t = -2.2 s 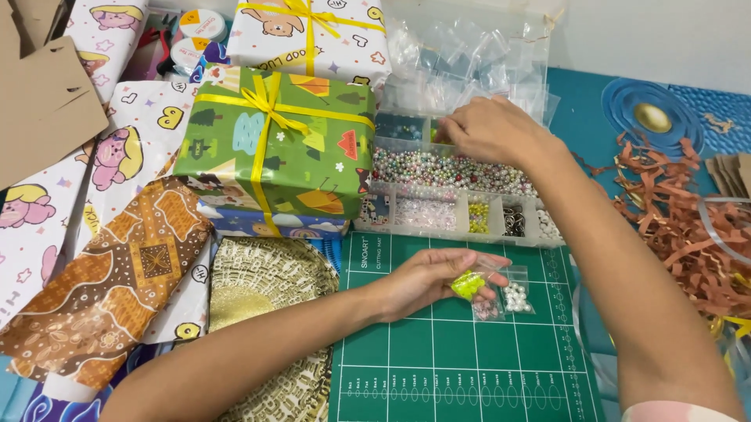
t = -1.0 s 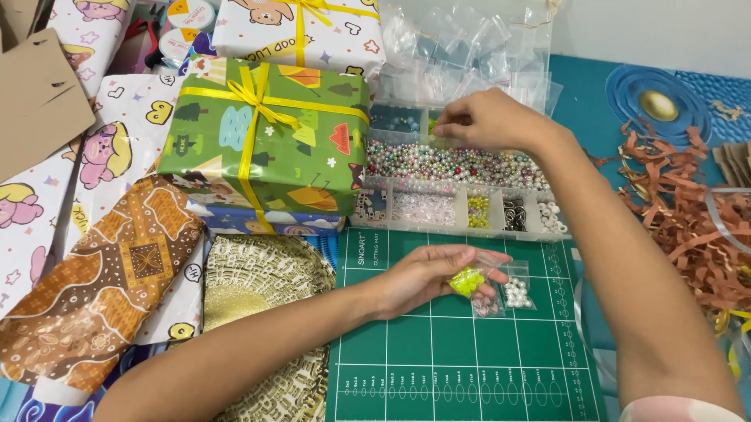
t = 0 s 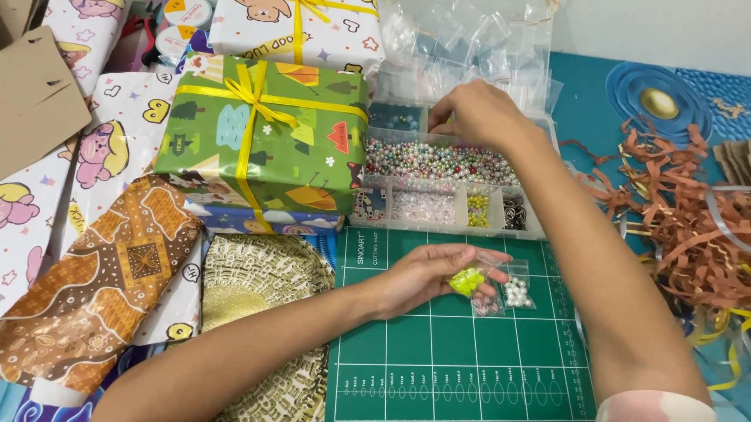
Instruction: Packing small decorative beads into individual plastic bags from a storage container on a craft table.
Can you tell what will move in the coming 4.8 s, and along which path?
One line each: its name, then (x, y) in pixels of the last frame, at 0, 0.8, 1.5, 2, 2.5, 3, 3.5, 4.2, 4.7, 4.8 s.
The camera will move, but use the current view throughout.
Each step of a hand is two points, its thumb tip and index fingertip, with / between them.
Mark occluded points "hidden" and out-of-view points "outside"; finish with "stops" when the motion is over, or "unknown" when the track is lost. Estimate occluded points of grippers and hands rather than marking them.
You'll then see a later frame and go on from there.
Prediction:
pinch of lime-green beads: hidden hidden hidden (455, 121) (505, 248) (499, 253) (499, 253) hidden hidden hidden
right hand: (435, 134)/(434, 133) (446, 135)/(445, 135) (445, 135)/(440, 134) (462, 147)/(457, 123) (509, 254)/(517, 222) (503, 251)/(510, 225) (503, 253)/(503, 211) (490, 216)/(484, 208) (438, 115)/(451, 134) (439, 121)/(448, 136)

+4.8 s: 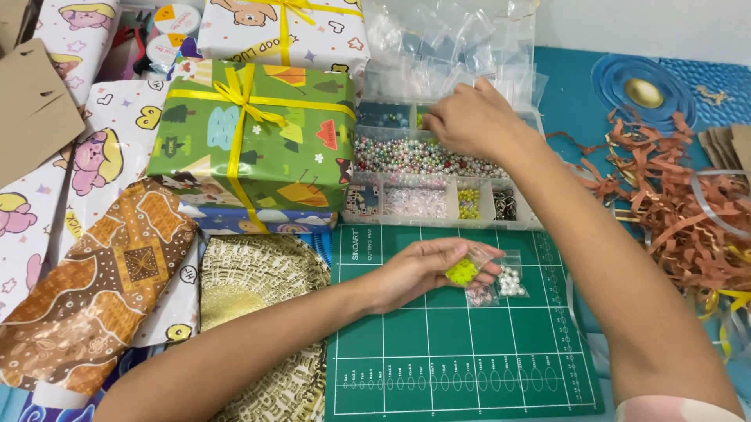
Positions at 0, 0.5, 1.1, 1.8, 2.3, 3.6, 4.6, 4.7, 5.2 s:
pinch of lime-green beads: hidden hidden hidden hidden (435, 126) (500, 238) hidden hidden (502, 239)
right hand: (428, 118)/(438, 133) (426, 125)/(429, 132) (433, 127)/(433, 127) (448, 130)/(438, 131) (443, 125)/(437, 122) (502, 236)/(496, 228) (494, 251)/(481, 242) (492, 253)/(478, 243) (504, 239)/(490, 210)

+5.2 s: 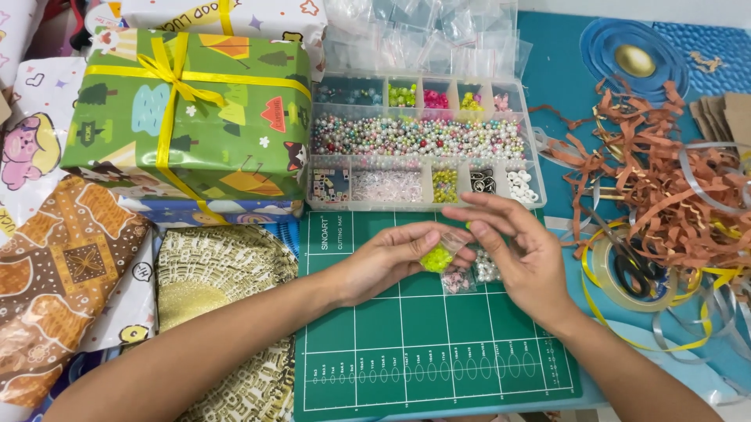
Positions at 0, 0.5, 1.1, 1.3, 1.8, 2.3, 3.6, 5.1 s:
small clear bag of lime-green beads: (440, 256) (440, 256) (439, 257) (439, 256) (437, 256) (441, 274) (462, 243) (480, 271)
left hand: (438, 231)/(469, 236) (439, 236)/(465, 232) (439, 230)/(474, 239) (436, 229)/(469, 236) (432, 233)/(456, 230) (444, 247)/(463, 241) (441, 241)/(445, 240) (434, 244)/(440, 222)
right hand: (470, 225)/(457, 194) (465, 233)/(453, 191) (501, 213)/(485, 198) (489, 223)/(472, 215) (485, 243)/(470, 241) (460, 257)/(457, 248) (485, 218)/(485, 219) (493, 244)/(479, 238)

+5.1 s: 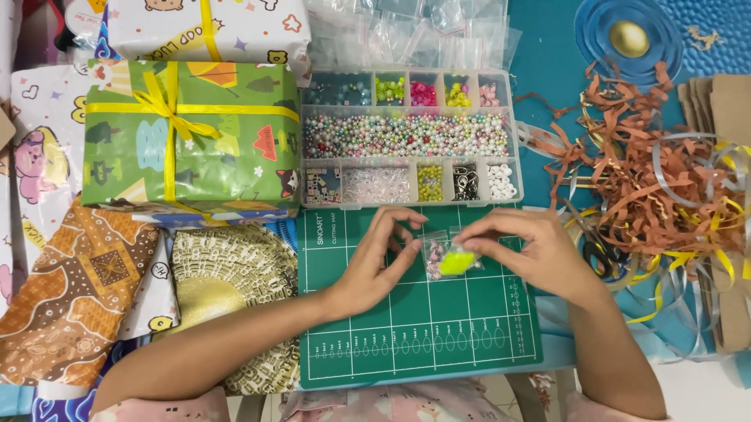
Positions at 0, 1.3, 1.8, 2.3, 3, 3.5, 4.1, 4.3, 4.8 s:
small clear bag of lime-green beads: (458, 260) (446, 270) stops
small empty clear zip bag: hidden hidden (364, 41) (436, 201) (427, 255) stops
left hand: (416, 240)/(422, 219) (411, 244)/(424, 227) (412, 246)/(424, 229) (416, 225)/(442, 229) (431, 230)/(456, 232) (424, 230)/(450, 235) (427, 230)/(448, 235) (429, 232)/(450, 236) (429, 237)/(450, 238)
right hand: (466, 243)/(454, 238) (388, 19)/(383, 19) (352, 24)/(369, 29) (457, 181)/(448, 176) (445, 238)/(435, 233) (447, 237)/(436, 222) (443, 237)/(432, 242) (440, 235)/(438, 244) (437, 240)/(444, 237)

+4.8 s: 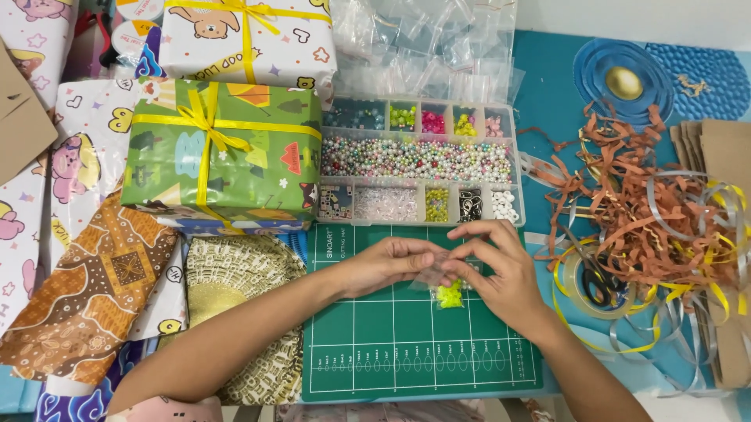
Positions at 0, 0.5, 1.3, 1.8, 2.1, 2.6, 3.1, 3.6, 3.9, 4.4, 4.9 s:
small empty clear zip bag: (432, 272) (426, 264) stops
left hand: (435, 257)/(455, 260) (428, 242)/(452, 252) (420, 234)/(446, 244) stops
right hand: (443, 260)/(450, 258) (521, 229)/(515, 228) (518, 221)/(533, 228) (514, 222)/(529, 234) (511, 222)/(526, 234) (506, 223)/(521, 233) (506, 224)/(518, 232) (506, 222)/(519, 231) (507, 222)/(519, 230) (507, 222)/(518, 231) (470, 226)/(465, 221)

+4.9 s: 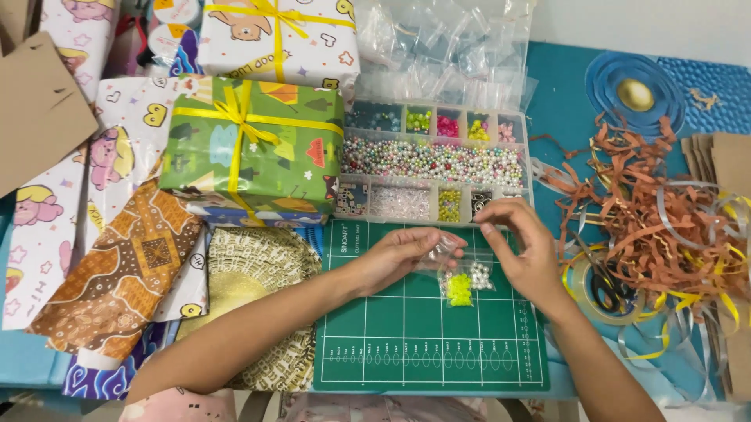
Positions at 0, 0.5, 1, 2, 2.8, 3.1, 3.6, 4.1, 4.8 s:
small empty clear zip bag: (437, 254) (422, 304) stops
left hand: (435, 233)/(460, 242) (425, 280)/(449, 293) (421, 280)/(447, 293) stops
right hand: (483, 223)/(478, 218) (347, 213)/(350, 199) (354, 228)/(353, 204) (338, 233)/(349, 204) (352, 227)/(350, 204) (350, 225)/(362, 215) (353, 230)/(363, 216) (347, 231)/(342, 210) (346, 225)/(344, 208)

